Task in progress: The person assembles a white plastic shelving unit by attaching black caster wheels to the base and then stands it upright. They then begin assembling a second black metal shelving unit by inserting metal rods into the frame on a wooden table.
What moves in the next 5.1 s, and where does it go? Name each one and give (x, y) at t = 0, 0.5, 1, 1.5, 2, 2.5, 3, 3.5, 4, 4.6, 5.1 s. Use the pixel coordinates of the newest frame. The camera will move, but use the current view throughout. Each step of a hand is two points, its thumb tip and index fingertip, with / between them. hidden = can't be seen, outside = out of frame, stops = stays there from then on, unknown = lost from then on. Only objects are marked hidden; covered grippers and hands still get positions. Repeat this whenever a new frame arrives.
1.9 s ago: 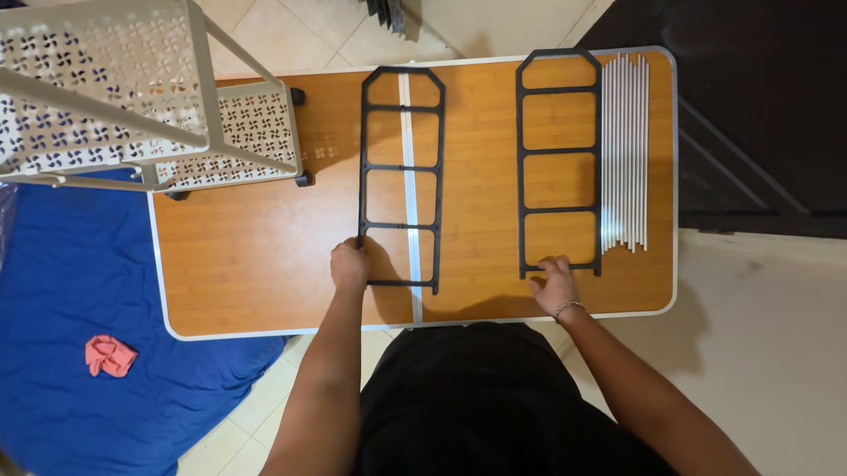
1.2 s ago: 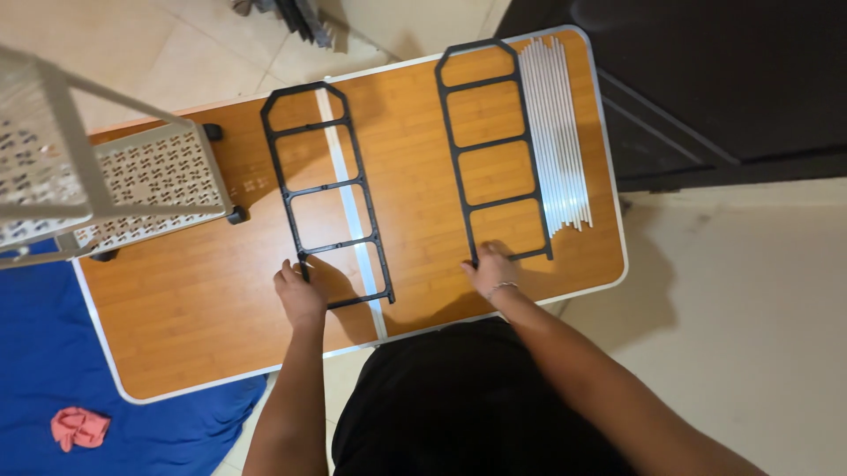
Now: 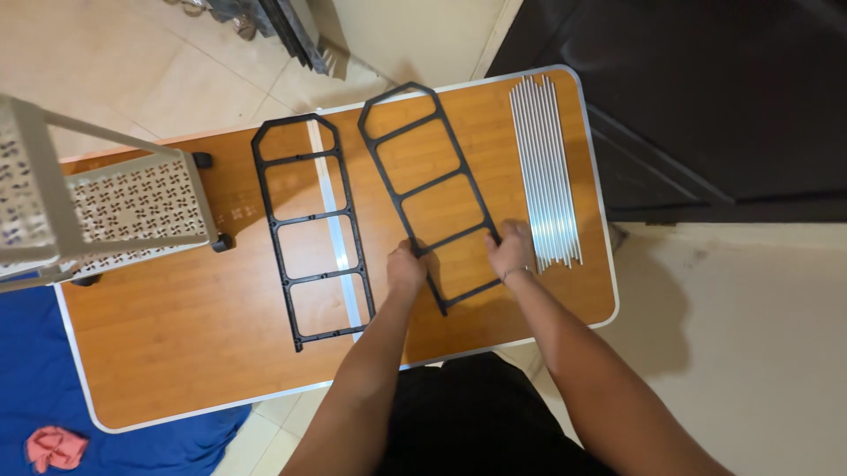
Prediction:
black ladder-shaped plastic frame: (435, 189) (440, 190) (441, 188) (413, 200) (404, 208) (412, 204) (431, 190) stops
silver metal rod: hidden hidden hidden hidden hidden hidden hidden (547, 154) (548, 170) (526, 205) (418, 172)
left hand: (427, 256)/(415, 247) (424, 261)/(416, 257) (424, 260)/(415, 244) (398, 236)/(408, 229) (378, 261)/(365, 228) (377, 257)/(373, 221) (371, 286)/(360, 267) (411, 238)/(402, 215) (475, 180)/(466, 155) (521, 150)/(520, 155) (413, 162)/(410, 155)
right hand: (488, 236)/(503, 223) (484, 228)/(495, 224) (485, 222)/(490, 219) (413, 259)/(420, 256) (462, 269)/(459, 246) (468, 269)/(462, 252) (555, 229)/(559, 224) (554, 228)/(554, 226) (555, 244)/(557, 244) (546, 278)/(547, 272) (472, 218)/(475, 212)

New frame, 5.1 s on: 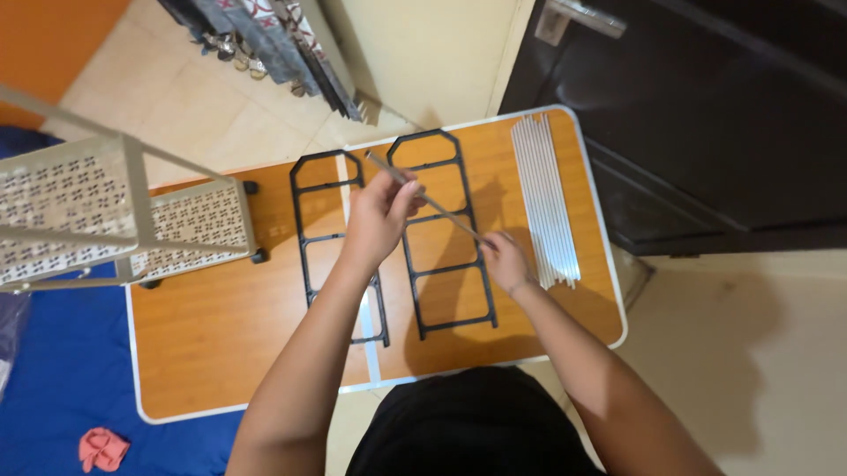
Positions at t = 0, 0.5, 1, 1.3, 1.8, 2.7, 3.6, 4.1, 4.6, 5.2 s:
silver metal rod: (427, 200) (405, 277) (475, 273) (484, 312) (467, 297) (487, 316) (481, 311) (481, 311) (482, 298) (516, 318)
left hand: (414, 183)/(413, 179) (404, 278)/(398, 274) (478, 274)/(475, 268) (486, 313)/(486, 303) (470, 299)/(465, 293) (489, 316)/(489, 307) (487, 314)/(485, 305) (486, 314)/(483, 306) (486, 300)/(481, 296) (506, 317)/(511, 310)
right hand: (484, 245)/(486, 240) (486, 283)/(491, 263) (492, 297)/(493, 281) (492, 323)/(496, 308) (480, 305)/(484, 288) (478, 320)/(502, 285) (481, 311)/(503, 286) unknown

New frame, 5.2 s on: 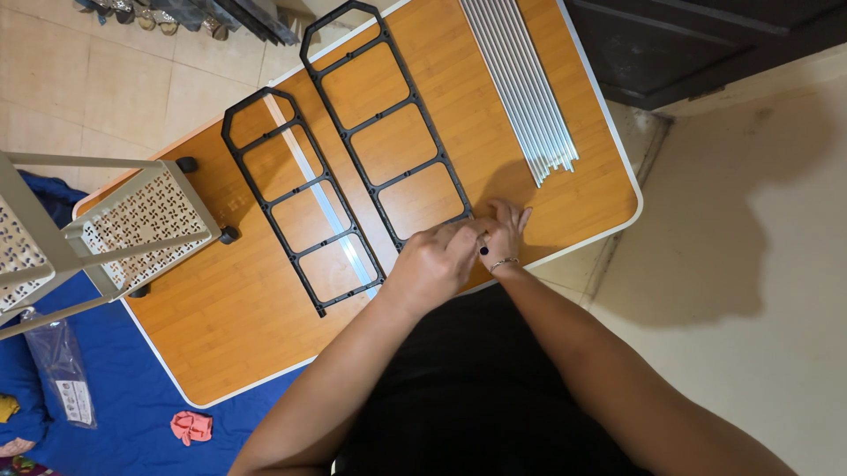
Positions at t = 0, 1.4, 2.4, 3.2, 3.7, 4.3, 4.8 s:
black ladder-shaped plastic frame: (384, 124) (384, 124) (384, 124) (384, 124) (384, 124) (425, 85) (404, 104)
left hand: (471, 241)/(471, 234) (488, 243)/(491, 227) (486, 237)/(486, 227) (485, 239)/(493, 229) (499, 239)/(507, 218) (519, 220)/(497, 246) (507, 213)/(495, 237)
right hand: (480, 228)/(479, 227) (478, 224)/(479, 223) (480, 225)/(478, 223) (477, 229)/(479, 225) (474, 220)/(483, 210) (472, 216)/(483, 203) (465, 225)/(472, 213)

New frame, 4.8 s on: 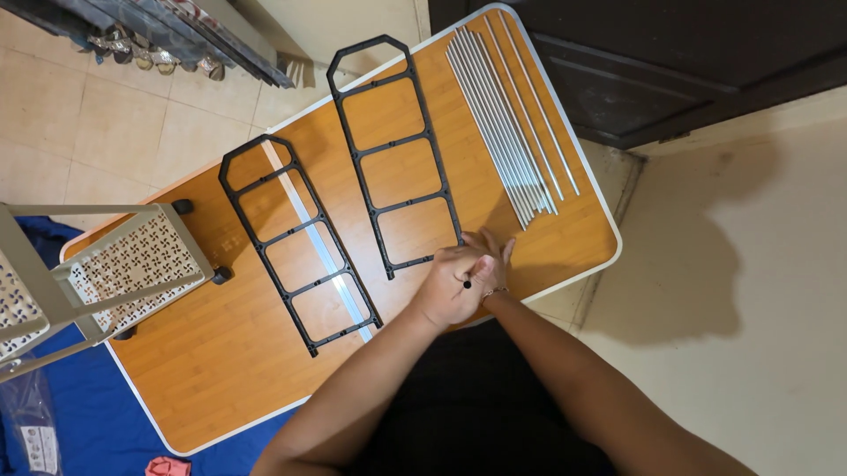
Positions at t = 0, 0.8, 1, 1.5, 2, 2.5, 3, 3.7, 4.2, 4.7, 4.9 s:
silver metal rod: (466, 274) (452, 293) (457, 290) (474, 266) stops
silver metal rod: hidden hidden hidden hidden hidden (470, 135) (469, 134) (447, 121) (327, 233) (350, 297) (352, 303)
left hand: (493, 258)/(483, 280) (472, 269)/(463, 270) (470, 268)/(463, 273) (458, 319)/(453, 243) (430, 136)/(421, 126) (456, 112)/(455, 116) (461, 118)/(453, 125) (443, 110)/(445, 116) (348, 231)/(338, 223) (363, 293)/(358, 286) (367, 296)/(361, 291)
right hand: (456, 259)/(462, 247) (564, 180)/(573, 174) (567, 188)/(575, 183) (570, 191)/(579, 183) (548, 206)/(554, 200) (506, 214)/(513, 216) (500, 215)/(506, 215) (487, 209)/(492, 205) (486, 273)/(482, 264) (445, 277)/(418, 258) (447, 281)/(422, 260)

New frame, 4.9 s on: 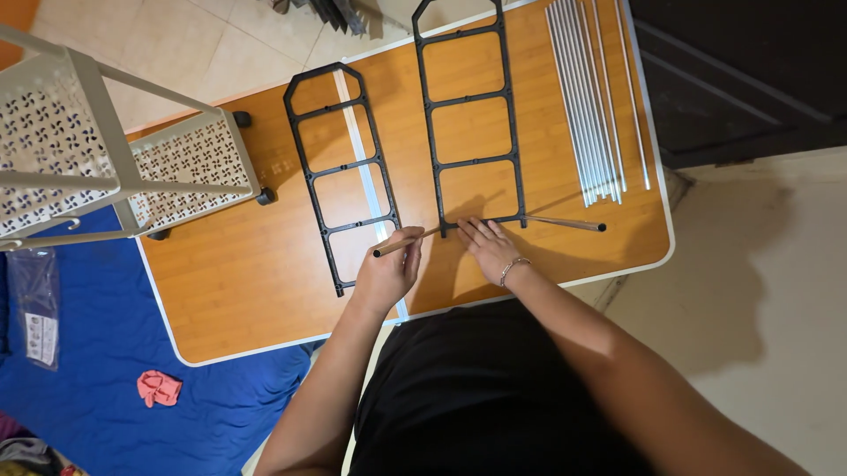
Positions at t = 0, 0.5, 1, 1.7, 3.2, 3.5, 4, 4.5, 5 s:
silver metal rod: (405, 242) (407, 236) (439, 251) (440, 256) (428, 234) (427, 230) (406, 232) (413, 238) (413, 238)
left hand: (422, 239)/(418, 231) (424, 233)/(419, 229) (448, 245)/(443, 235) (441, 253)/(447, 236) (434, 230)/(430, 226) (437, 224)/(430, 218) (430, 228)/(406, 212) (504, 269)/(500, 268) (619, 134)/(608, 136)
right hand: (481, 253)/(460, 228) (481, 254)/(460, 229) (463, 237)/(454, 223) (462, 236)/(451, 226) (500, 234)/(470, 213) (493, 234)/(469, 213) (528, 242)/(520, 234) (611, 214)/(617, 209) (630, 198)/(637, 192)

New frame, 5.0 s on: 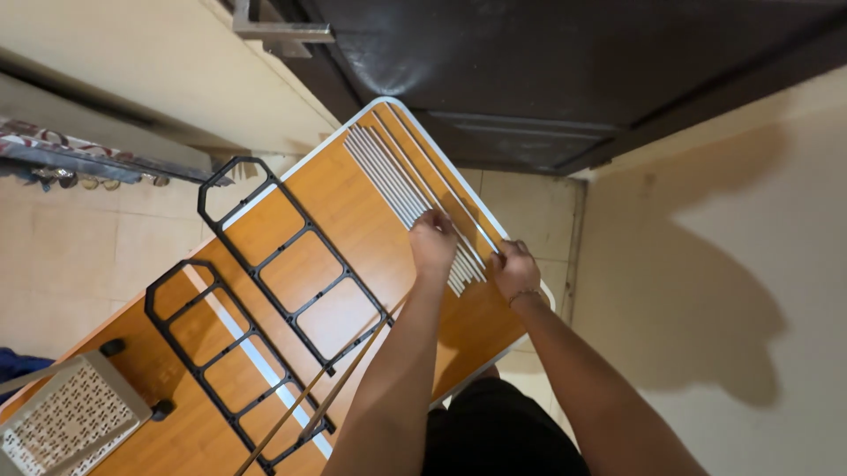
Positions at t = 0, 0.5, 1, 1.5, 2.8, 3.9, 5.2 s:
silver metal rod: (446, 181) (446, 185) (430, 358) outside (254, 463) outside outside
left hand: (448, 216)/(442, 217) (443, 190)/(426, 191) (449, 356)/(448, 338) outside (306, 401)/(297, 403) (306, 422)/(293, 410) (302, 404)/(299, 423)
right hand: (495, 256)/(501, 246) (517, 263)/(517, 259) (481, 329)/(482, 323) (370, 366)/(366, 359) (404, 344)/(373, 321) (406, 345)/(373, 322) (403, 324)/(399, 311)

